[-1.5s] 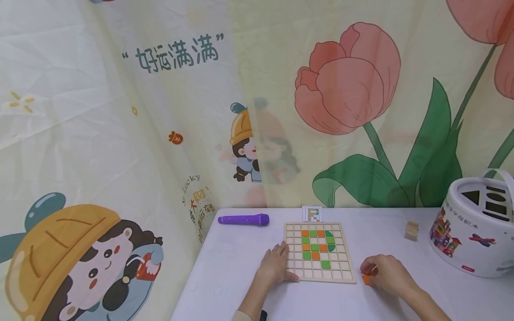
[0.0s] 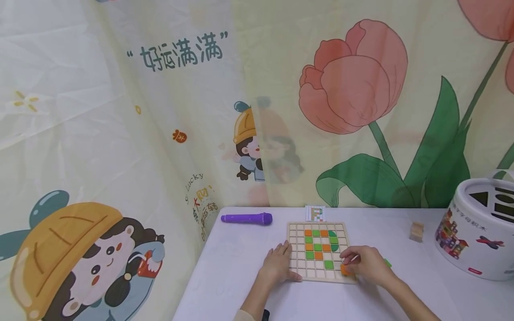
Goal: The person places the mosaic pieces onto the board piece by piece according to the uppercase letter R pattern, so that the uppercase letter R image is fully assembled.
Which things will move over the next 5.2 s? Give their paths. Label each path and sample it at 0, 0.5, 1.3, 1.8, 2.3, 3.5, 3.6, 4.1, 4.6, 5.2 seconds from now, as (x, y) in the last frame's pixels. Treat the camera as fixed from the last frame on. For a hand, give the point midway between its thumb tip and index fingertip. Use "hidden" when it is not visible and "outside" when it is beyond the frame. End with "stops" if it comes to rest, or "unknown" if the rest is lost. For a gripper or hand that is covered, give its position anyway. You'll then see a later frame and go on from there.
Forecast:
orange square tile: hidden hidden hidden (370, 272) (369, 269) (344, 257) (341, 257) (324, 258) (315, 260) (310, 264)
right hand: (343, 266) (338, 266) (344, 264) (365, 262) (370, 270) (344, 252) (340, 252) (323, 253) (314, 256) (309, 259)

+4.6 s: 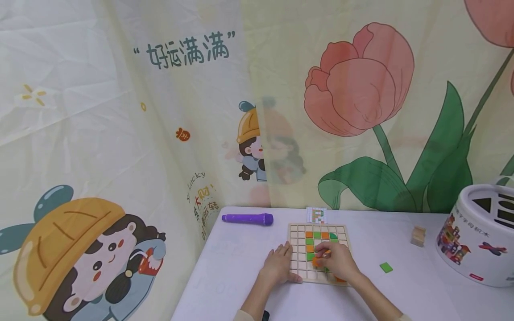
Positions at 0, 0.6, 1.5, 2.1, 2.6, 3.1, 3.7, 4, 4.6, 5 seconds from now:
green square tile: (386, 267) (386, 267) (386, 267) hidden hidden hidden (353, 256) (344, 256) (325, 258) (314, 265)
right hand: (315, 258) (310, 261) (324, 255) (373, 256) (387, 261) (385, 265) (355, 251) (345, 251) (326, 254) (314, 260)

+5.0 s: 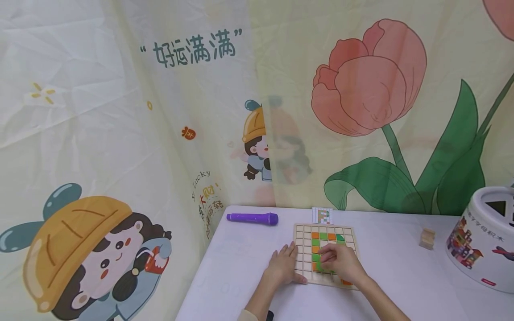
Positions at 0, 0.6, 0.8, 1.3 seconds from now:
green square tile: (320, 267) (315, 273) stops
right hand: (320, 261) (315, 268) (316, 269) (316, 272)

